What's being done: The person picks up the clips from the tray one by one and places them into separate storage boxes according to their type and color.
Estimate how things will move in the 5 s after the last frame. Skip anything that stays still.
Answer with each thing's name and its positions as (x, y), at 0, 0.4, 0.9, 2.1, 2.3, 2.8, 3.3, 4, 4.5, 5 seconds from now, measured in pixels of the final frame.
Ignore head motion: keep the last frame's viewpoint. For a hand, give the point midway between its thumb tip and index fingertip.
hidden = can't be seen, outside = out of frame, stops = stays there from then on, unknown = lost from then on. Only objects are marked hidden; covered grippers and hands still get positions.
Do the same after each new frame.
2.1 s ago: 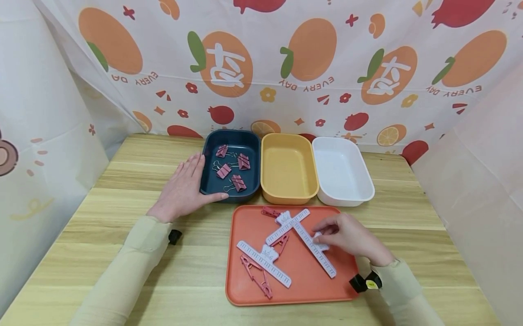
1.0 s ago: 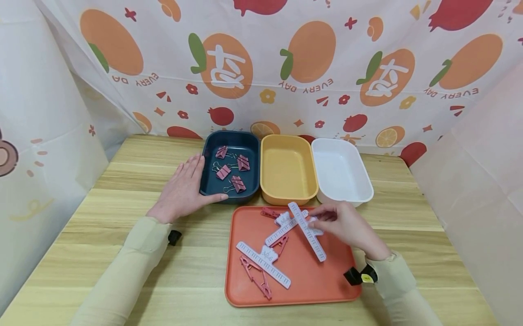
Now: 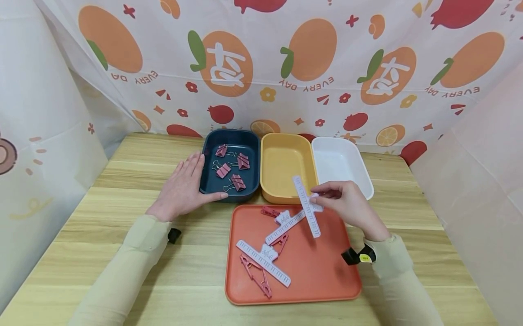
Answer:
long lavender bag clip: (308, 206) (307, 194) (302, 182) (287, 157) (283, 158) (276, 162) (271, 172) stops
right hand: (298, 198) (298, 186) (295, 174) (280, 149) (275, 149) (267, 153) (268, 158) (270, 157) (273, 157) (278, 159)

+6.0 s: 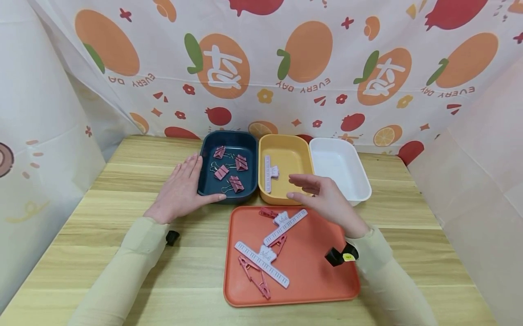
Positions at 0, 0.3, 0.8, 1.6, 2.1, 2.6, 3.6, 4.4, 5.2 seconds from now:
long lavender bag clip: (285, 225) (285, 225) (285, 225) (285, 226) (285, 227) (289, 235) (289, 236) (287, 227) (288, 213)
right hand: (275, 186) (273, 198) (272, 211) (267, 220) (266, 223) (269, 228) (272, 231) (274, 224) (278, 209)

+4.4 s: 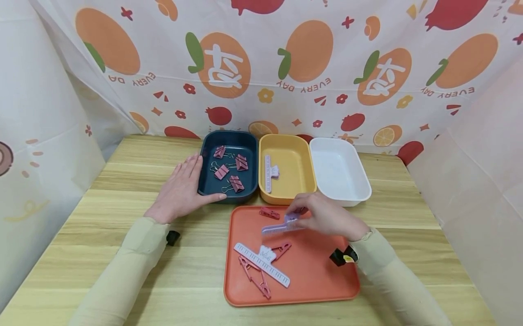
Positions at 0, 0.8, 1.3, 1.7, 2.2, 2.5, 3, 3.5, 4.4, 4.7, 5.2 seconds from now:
long lavender bag clip: (288, 226) (289, 212) (291, 195) (293, 174) (293, 160) (293, 153) (292, 146) (290, 158) (289, 178) stops
right hand: (275, 223) (278, 208) (282, 190) (286, 170) (287, 155) (288, 147) (286, 141) (283, 150) (280, 156) stops

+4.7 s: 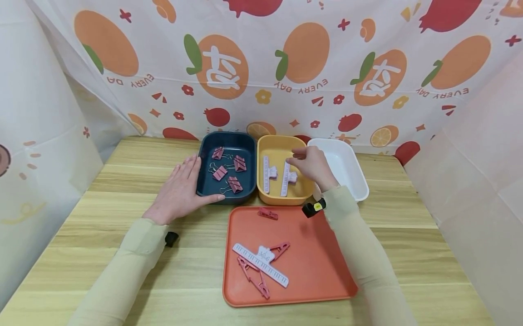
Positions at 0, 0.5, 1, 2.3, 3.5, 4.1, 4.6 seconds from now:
right hand: (276, 156) (276, 157) (277, 159) (262, 201) (245, 246) (245, 257) (245, 256)

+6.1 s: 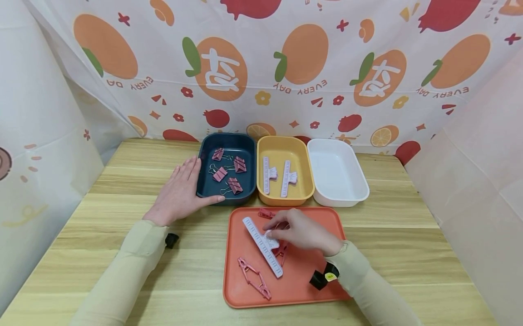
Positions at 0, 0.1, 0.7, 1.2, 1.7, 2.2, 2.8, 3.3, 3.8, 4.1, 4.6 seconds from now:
long lavender bag clip: (264, 245) (265, 243) (271, 230) (277, 216) (282, 207) (287, 197) (292, 176) (297, 161) (297, 155) (295, 154) (290, 156)
right hand: (251, 234) (252, 232) (260, 218) (268, 206) (274, 198) (279, 188) (287, 168) (292, 152) (292, 148) (291, 146) (284, 148)

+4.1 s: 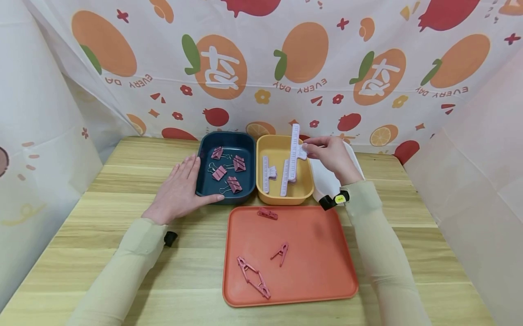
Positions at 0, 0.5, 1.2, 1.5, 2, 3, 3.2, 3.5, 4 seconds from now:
long lavender bag clip: (295, 152) (290, 154) (278, 166) stops
right hand: (290, 145) (284, 147) (281, 152) (281, 152) (283, 150) (279, 168) (277, 175) (271, 186) (263, 204)

